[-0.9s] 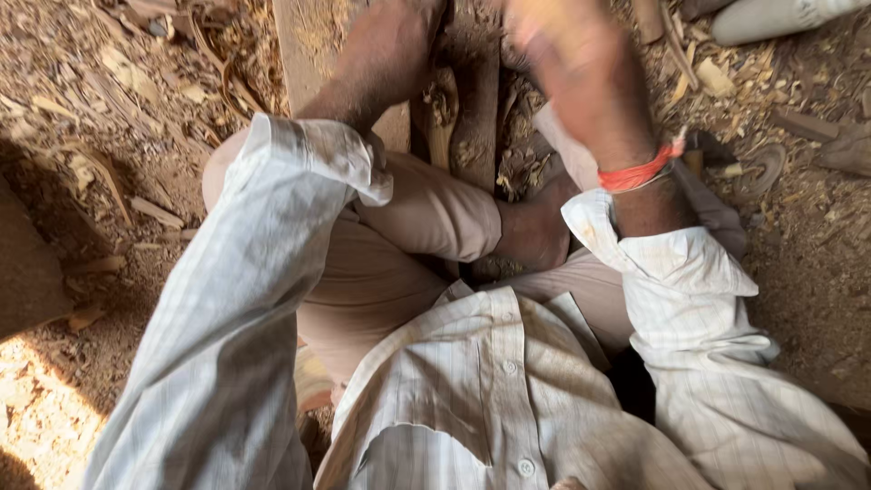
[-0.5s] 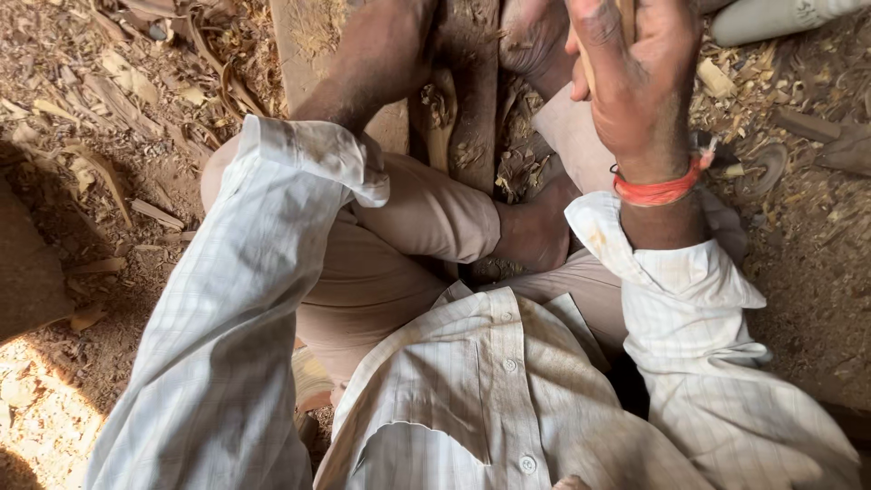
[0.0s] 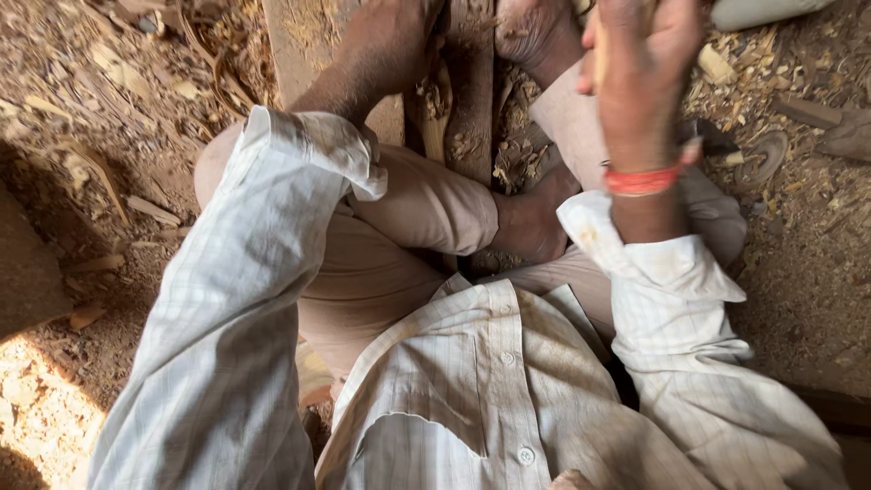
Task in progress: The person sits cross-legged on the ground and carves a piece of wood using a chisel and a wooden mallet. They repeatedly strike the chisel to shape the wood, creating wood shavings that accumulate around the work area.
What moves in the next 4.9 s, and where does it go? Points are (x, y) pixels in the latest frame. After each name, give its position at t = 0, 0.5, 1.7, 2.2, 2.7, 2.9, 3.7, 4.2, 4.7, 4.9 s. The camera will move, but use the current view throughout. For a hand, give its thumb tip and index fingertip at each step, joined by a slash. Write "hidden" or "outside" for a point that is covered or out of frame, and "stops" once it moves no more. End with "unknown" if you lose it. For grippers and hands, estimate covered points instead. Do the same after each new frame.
thin metal chisel: hidden hidden (364, 0) (337, 15) outside (304, 4) (420, 59) (454, 34) (454, 40) (454, 42)
flat wooden block mallet: (603, 41) (580, 133) hidden (524, 190) (514, 159) (510, 146) (578, 89) (676, 63) (648, 42) (564, 23)
carved wooden spoon: (434, 116) (434, 116) (463, 101) (581, 38) (466, 72) stops
left hand: (437, 36)/(432, 1) (470, 36)/(464, 30) (381, 28)/(373, 20) (356, 38)/(351, 30) (331, 17)/(337, 17) outside/(320, 11) (431, 81)/(425, 60) (448, 65)/(447, 38) (449, 68)/(451, 37) (447, 75)/(447, 35)
right hand: outside (569, 149)/(559, 147) (450, 159)/(440, 156) (562, 34)/(578, 37) (477, 104)/(486, 87) (507, 159)/(520, 133) (581, 152)/(613, 101) (650, 99)/(710, 43) (582, 53)/(601, 17) (588, 25)/(598, 2)

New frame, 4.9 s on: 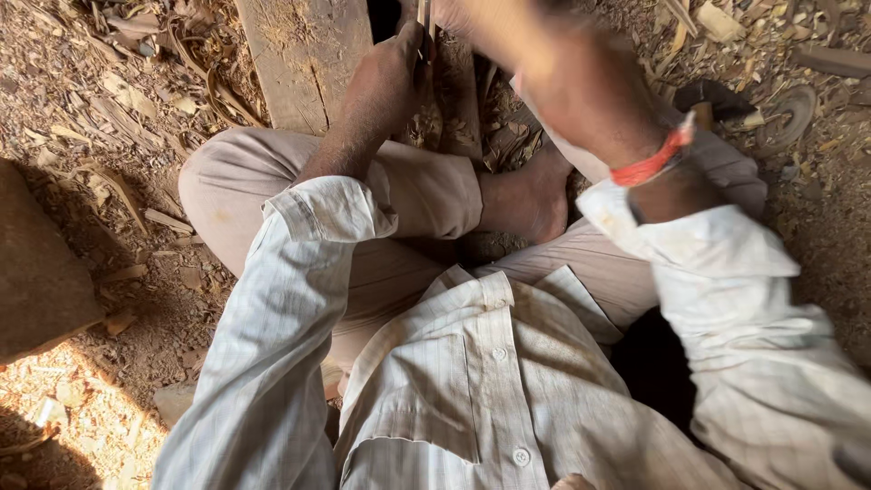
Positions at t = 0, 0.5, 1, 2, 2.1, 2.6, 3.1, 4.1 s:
thin metal chisel: (426, 38) (430, 31) (430, 36) (404, 11) (401, 9) (425, 31) hidden hidden
flat wooden block mallet: (501, 27) (503, 34) (559, 26) (573, 51) (579, 59) (599, 70) (612, 68) (614, 54)
left hand: (423, 74)/(417, 31) (421, 74)/(419, 43) (423, 71)/(419, 49) (409, 34)/(394, 14) (406, 55)/(389, 38) (410, 59)/(407, 49) (417, 59)/(415, 49) (436, 41)/(441, 23)
right hand: (539, 18)/outside (522, 93)/(529, 8) (537, 65)/(560, 7) (557, 117)/(602, 42) (562, 130)/(605, 65) (571, 134)/(623, 67) (581, 124)/(643, 56) (586, 95)/(661, 25)

